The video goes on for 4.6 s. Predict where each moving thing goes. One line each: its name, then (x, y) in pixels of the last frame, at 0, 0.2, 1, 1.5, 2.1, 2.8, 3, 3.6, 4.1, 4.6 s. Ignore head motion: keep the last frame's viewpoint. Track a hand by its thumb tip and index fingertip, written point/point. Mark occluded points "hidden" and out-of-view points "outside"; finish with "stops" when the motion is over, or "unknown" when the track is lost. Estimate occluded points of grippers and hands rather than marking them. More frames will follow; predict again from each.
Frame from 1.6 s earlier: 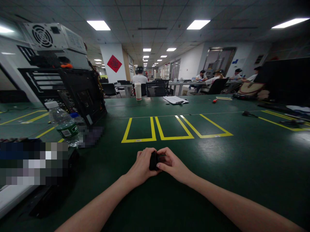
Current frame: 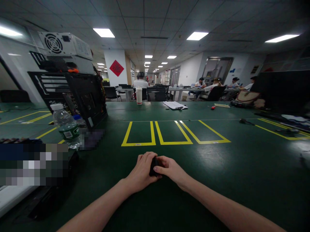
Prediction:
left hand: (159, 177)/(159, 157) (157, 179)/(159, 155) (157, 180)/(155, 153) (156, 176)/(153, 160) (156, 176)/(152, 160) (155, 177)/(155, 153) (155, 177)/(158, 152) (154, 176)/(158, 159) stops
right hand: (156, 169)/(153, 160) (155, 170)/(153, 159) (155, 170)/(154, 159) (159, 166)/(157, 164) (158, 168)/(157, 161) (158, 169)/(156, 162) stops

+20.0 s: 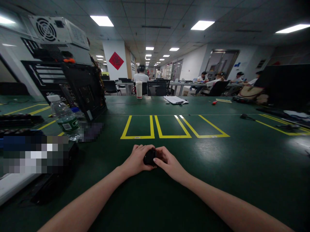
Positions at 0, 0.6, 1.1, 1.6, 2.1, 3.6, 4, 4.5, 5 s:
black cylindrical camera lens: (150, 157) (150, 157) (150, 157) (150, 157) (150, 157) (150, 156) (149, 163) (150, 180) (154, 173)
left hand: (154, 167)/(156, 148) (155, 167)/(156, 149) (155, 167)/(156, 149) (153, 167)/(156, 149) (155, 167)/(156, 148) (155, 168)/(156, 148) (156, 177)/(154, 155) (157, 194)/(156, 168) (159, 186)/(160, 165)
right hand: (156, 159)/(154, 153) (156, 160)/(154, 150) (157, 159)/(155, 154) (155, 161)/(154, 153) (156, 159)/(154, 152) (156, 160)/(154, 151) (155, 166)/(154, 162) (155, 186)/(154, 174) (159, 176)/(157, 169)

